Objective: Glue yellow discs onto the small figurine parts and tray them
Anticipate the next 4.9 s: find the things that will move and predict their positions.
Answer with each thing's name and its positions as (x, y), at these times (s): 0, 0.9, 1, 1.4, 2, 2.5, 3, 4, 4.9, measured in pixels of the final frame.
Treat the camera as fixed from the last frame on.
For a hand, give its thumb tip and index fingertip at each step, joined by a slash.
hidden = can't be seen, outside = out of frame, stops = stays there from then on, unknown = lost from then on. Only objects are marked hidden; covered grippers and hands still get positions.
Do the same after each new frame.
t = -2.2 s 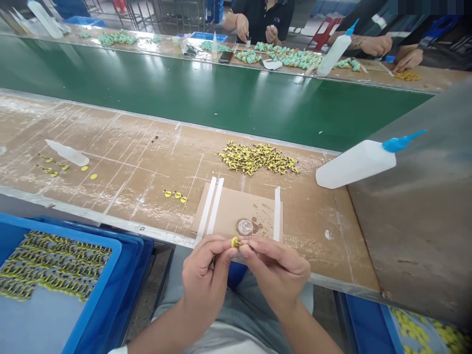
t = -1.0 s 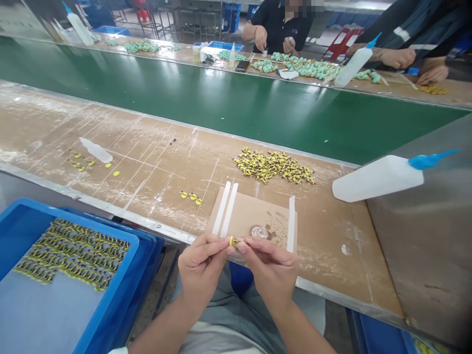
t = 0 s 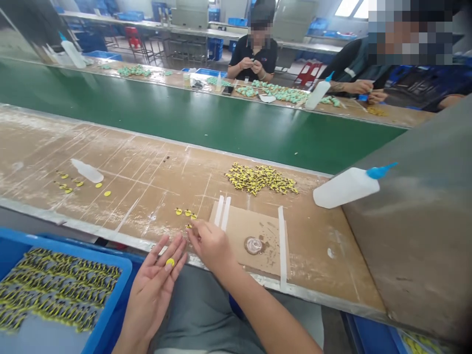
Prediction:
small yellow disc: (170, 263) (238, 277) (245, 280) (242, 283) (231, 274) (226, 259) (222, 252) (229, 241) (227, 238)
yellow and black figurine part: hidden hidden hidden hidden hidden hidden (258, 196) (272, 234) (263, 238)
left hand: (171, 259)/(167, 235) (226, 265)/(240, 259) (234, 271)/(244, 270) (243, 283)/(247, 279) (235, 278)/(233, 267) (227, 262)/(222, 253) (223, 255)/(218, 246) (230, 243)/(225, 234) (228, 241)/(225, 231)
right hand: (191, 233)/(188, 225) (236, 284)/(241, 278) (244, 287)/(247, 283) (246, 285)/(241, 284) (235, 275)/(237, 255) (253, 195)/(254, 191) (260, 199)/(257, 193) (271, 240)/(273, 232) (268, 247)/(266, 237)

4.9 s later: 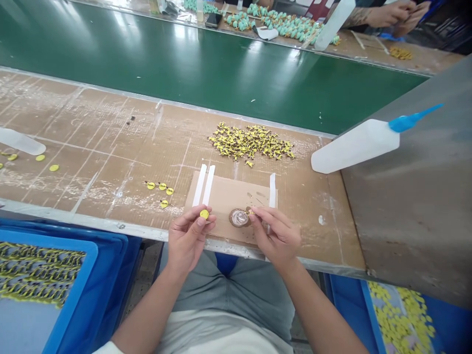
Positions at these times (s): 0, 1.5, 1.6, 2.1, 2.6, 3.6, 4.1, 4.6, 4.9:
small yellow disc: (204, 214) (204, 214) (205, 216) (225, 227) (226, 228) (224, 232) (225, 233) (226, 237) (227, 239)
yellow and black figurine part: (249, 210) (259, 213) (263, 214) (235, 226) (234, 228) (227, 232) (229, 234) (231, 237) (232, 238)
left hand: (205, 218)/(202, 207) (205, 219)/(202, 208) (205, 219)/(203, 209) (224, 229)/(224, 218) (226, 230)/(225, 219) (224, 239)/(221, 225) (224, 241)/(222, 234) (223, 250)/(228, 242) (222, 249)/(228, 241)
right hand: (254, 220)/(251, 210) (260, 219)/(264, 211) (265, 216)/(272, 209) (241, 231)/(247, 221) (239, 234)/(246, 225) (235, 240)/(237, 234) (235, 242)/(240, 238) (236, 247)/(243, 245) (237, 247)/(244, 244)

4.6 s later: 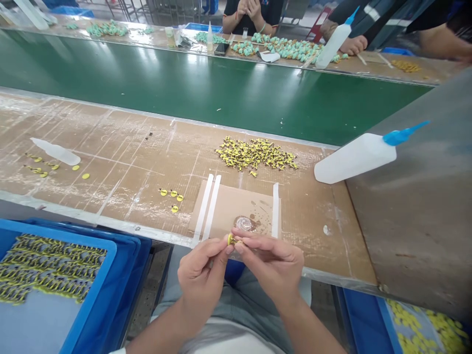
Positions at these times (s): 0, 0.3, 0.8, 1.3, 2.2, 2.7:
small yellow disc: (230, 239) (231, 240) (232, 245) (230, 249) (227, 247) (221, 249)
yellow and black figurine part: (235, 239) (235, 240) (238, 245) (236, 249) (231, 247) (226, 248)
left hand: (227, 251)/(231, 242) (227, 251)/(232, 242) (232, 255)/(231, 246) (234, 257)/(229, 247) (228, 259)/(230, 247) (223, 257)/(219, 246)
right hand: (239, 248)/(244, 245) (239, 249)/(245, 244) (241, 250)/(247, 247) (239, 255)/(244, 250) (236, 254)/(240, 250) (229, 250)/(235, 245)

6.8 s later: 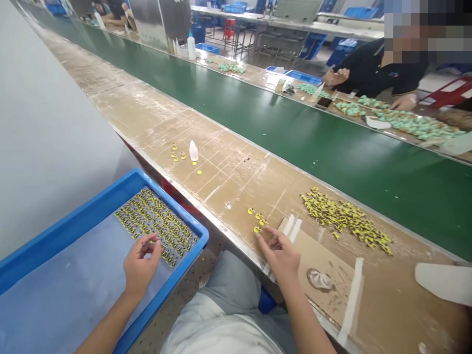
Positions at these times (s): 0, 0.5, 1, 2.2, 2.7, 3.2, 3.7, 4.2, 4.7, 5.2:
yellow and black figurine on yellow disc: (257, 230) (242, 232) (175, 231) hidden hidden hidden hidden hidden hidden hidden
yellow and black figurine on yellow disc: (251, 211) (251, 211) (251, 211) (192, 247) (160, 253) (138, 246) hidden hidden hidden hidden
yellow and black figurine on yellow disc: (259, 216) (259, 216) (259, 216) (259, 216) (259, 216) (257, 217) (214, 236) (157, 254) (143, 248) hidden
left hand: (160, 242)/(156, 235) (237, 243)/(240, 230) (172, 236)/(171, 230) (154, 255)/(153, 242) (156, 261)/(156, 253) (140, 246)/(139, 245) (146, 254)/(145, 243) (155, 260)/(156, 253) (144, 249)/(143, 247) (146, 249)/(147, 242)
right hand: (260, 235)/(266, 228) (248, 228)/(247, 227) (244, 217)/(250, 206) (198, 246)/(199, 242) (220, 230)/(224, 223) (256, 216)/(260, 215) (216, 235)/(221, 231) (201, 240)/(204, 231) unknown

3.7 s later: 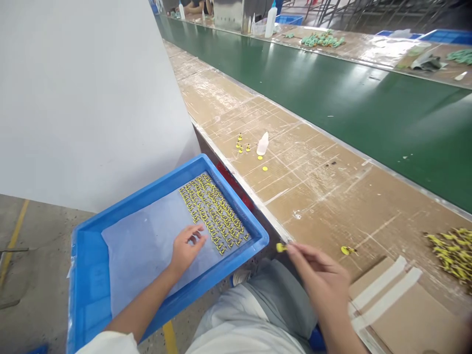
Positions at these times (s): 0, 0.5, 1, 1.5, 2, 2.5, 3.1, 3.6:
yellow and black figurine on yellow disc: (282, 247) (216, 240) (198, 228) hidden hidden hidden hidden hidden
yellow and black figurine on yellow disc: (347, 251) (347, 251) (347, 251) (349, 250) (330, 241) (211, 239) (199, 232) (198, 229)
left hand: (206, 236)/(205, 225) (215, 246)/(216, 239) (200, 229)/(198, 226) (204, 230)/(204, 224) (224, 245)/(229, 235) (211, 244)/(211, 237) (199, 231)/(197, 230) (196, 226)/(194, 225)
right hand: (290, 248)/(293, 244) (270, 247)/(272, 237) unknown

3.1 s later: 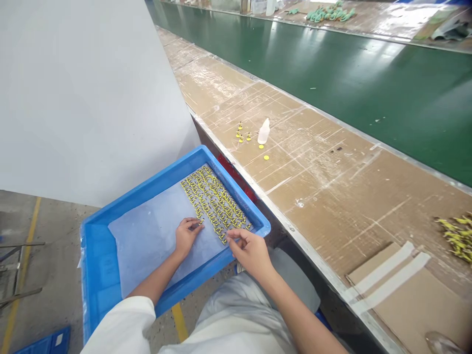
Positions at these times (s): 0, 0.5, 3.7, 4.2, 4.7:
right hand: (229, 238)/(226, 235) (229, 240)/(225, 236) outside unknown

